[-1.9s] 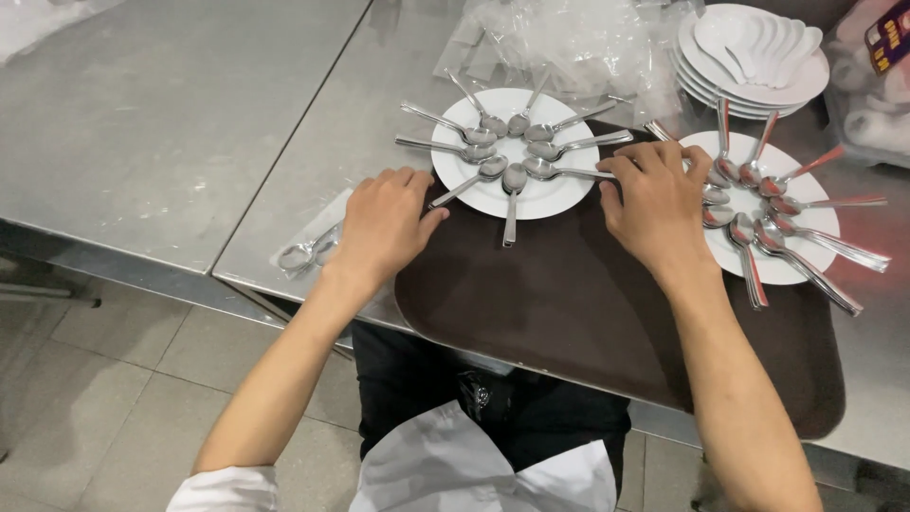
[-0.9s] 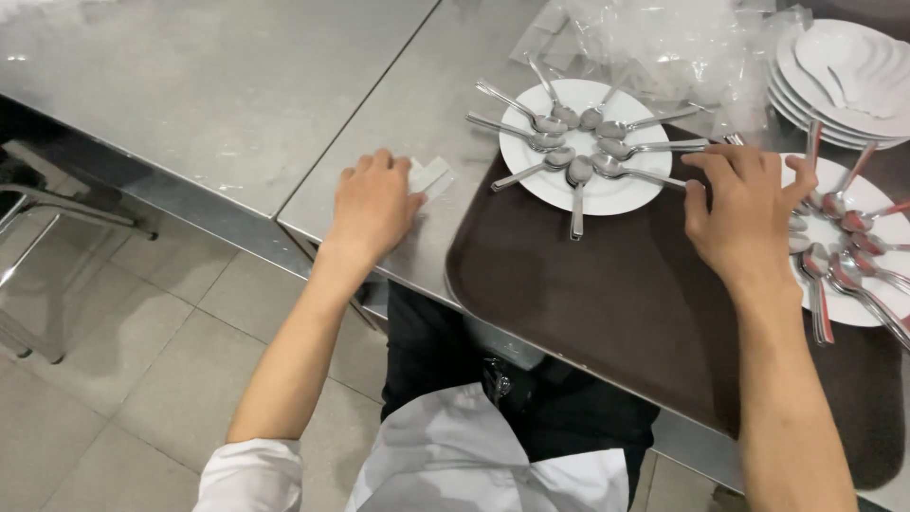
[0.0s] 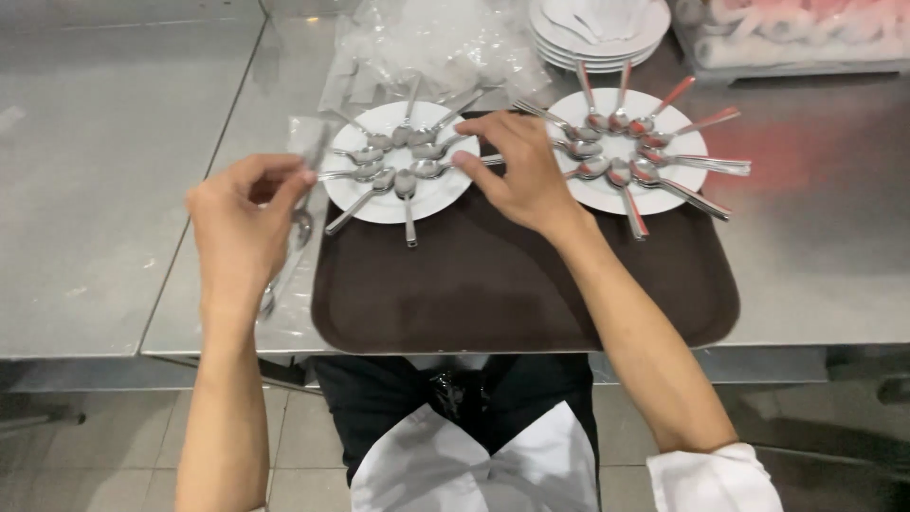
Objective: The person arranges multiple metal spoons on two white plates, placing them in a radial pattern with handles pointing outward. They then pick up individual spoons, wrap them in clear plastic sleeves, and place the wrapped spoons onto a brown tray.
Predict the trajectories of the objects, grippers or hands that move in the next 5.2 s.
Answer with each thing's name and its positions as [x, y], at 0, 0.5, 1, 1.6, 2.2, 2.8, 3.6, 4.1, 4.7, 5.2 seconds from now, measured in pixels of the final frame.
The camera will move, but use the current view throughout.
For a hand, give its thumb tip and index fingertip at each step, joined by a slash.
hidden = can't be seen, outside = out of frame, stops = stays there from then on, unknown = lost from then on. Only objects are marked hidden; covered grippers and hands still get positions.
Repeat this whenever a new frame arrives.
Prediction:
metal spoon: [307, 185] [535, 88] [498, 84] [495, 86] [502, 94] [577, 84] [564, 101] [557, 110] [528, 134] [519, 164]
clear plastic sleeve: [304, 179] [535, 88] [498, 92] [501, 96] [504, 101] [553, 106] [541, 140] [545, 129] [529, 131] [556, 114]
left hand: [311, 178]/[305, 162] [531, 91]/[509, 101] [483, 94]/[478, 98] [491, 105]/[483, 114] [495, 115]/[483, 119] [492, 160]/[503, 153] [522, 187]/[518, 176] [518, 200]/[508, 171] [530, 187]/[526, 173] [527, 199]/[528, 181]
right hand: [454, 154]/[455, 130] [517, 120]/[528, 126] [522, 114]/[517, 91] [534, 105]/[531, 92] [546, 95]/[545, 86] [621, 58]/[638, 42] [602, 66]/[612, 58] [603, 66]/[613, 50] [568, 77]/[555, 65] [610, 62]/[596, 46]

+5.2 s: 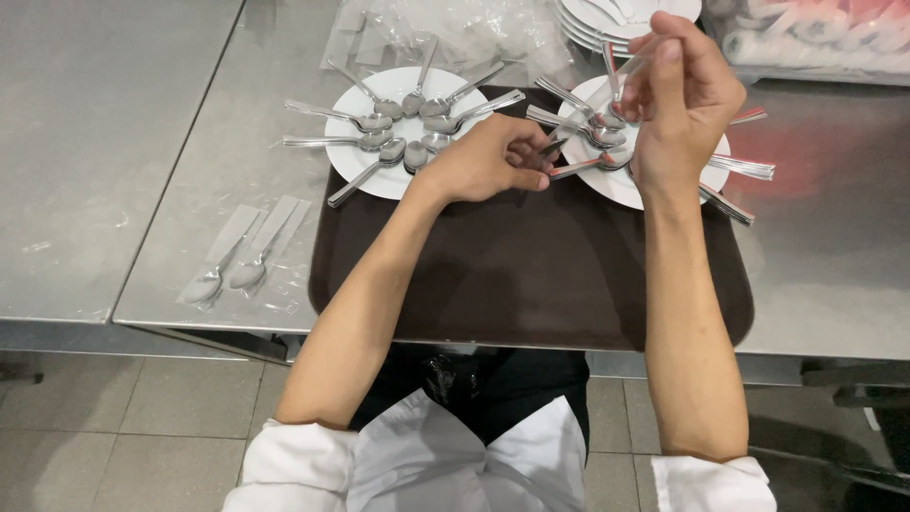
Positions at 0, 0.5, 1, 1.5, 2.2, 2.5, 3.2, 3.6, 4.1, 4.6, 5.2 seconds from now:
metal spoon: [547, 148] [542, 160] [470, 67] [422, 43] [424, 46] [433, 52] [448, 87] [490, 57] [445, 38] [444, 61] [460, 85]
clear plastic sleeve: [604, 97] [679, 59] outside outside hidden hidden hidden hidden hidden hidden hidden
left hand: [548, 187]/[551, 168] [547, 174]/[543, 160] [471, 66]/[474, 59] [409, 50]/[414, 53] [411, 68]/[421, 47] [422, 65]/[431, 49] [422, 52]/[422, 61] [427, 67]/[435, 66] [347, 82]/[365, 61] [374, 110]/[396, 105] [402, 129]/[427, 130]
right hand: [669, 44]/[652, 25] [824, 28]/outside [767, 43]/[777, 34] outside outside [545, 16]/outside [468, 131]/[460, 111] [512, 47]/[518, 19] [449, 6]/outside [450, 33]/[452, 14] [477, 57]/[478, 59]

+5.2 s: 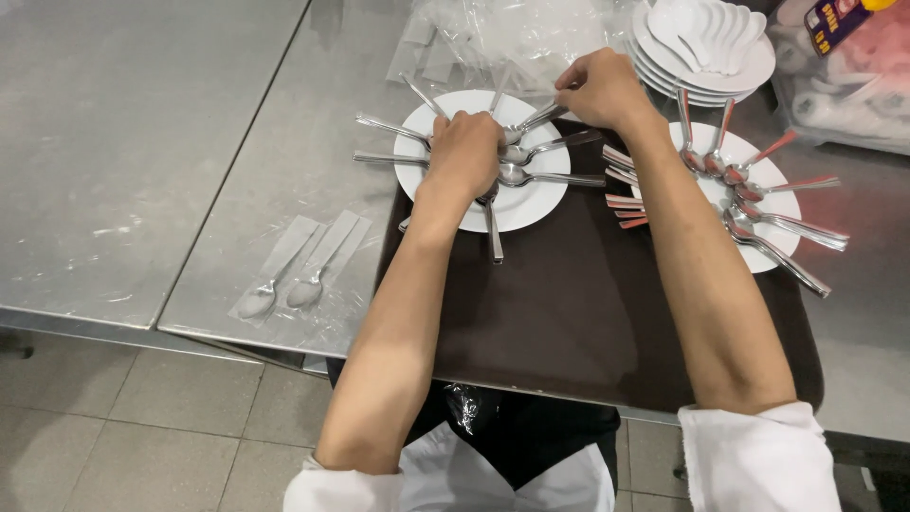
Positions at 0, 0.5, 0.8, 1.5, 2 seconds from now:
left hand: [472, 159]/[497, 163] [464, 156]/[492, 168] [479, 149]/[496, 140] [621, 170]/[619, 172] [639, 172]/[645, 169]
right hand: [560, 96]/[559, 97] [562, 103]/[557, 100] [561, 107]/[557, 98] [720, 179]/[709, 173] [713, 224]/[703, 219]

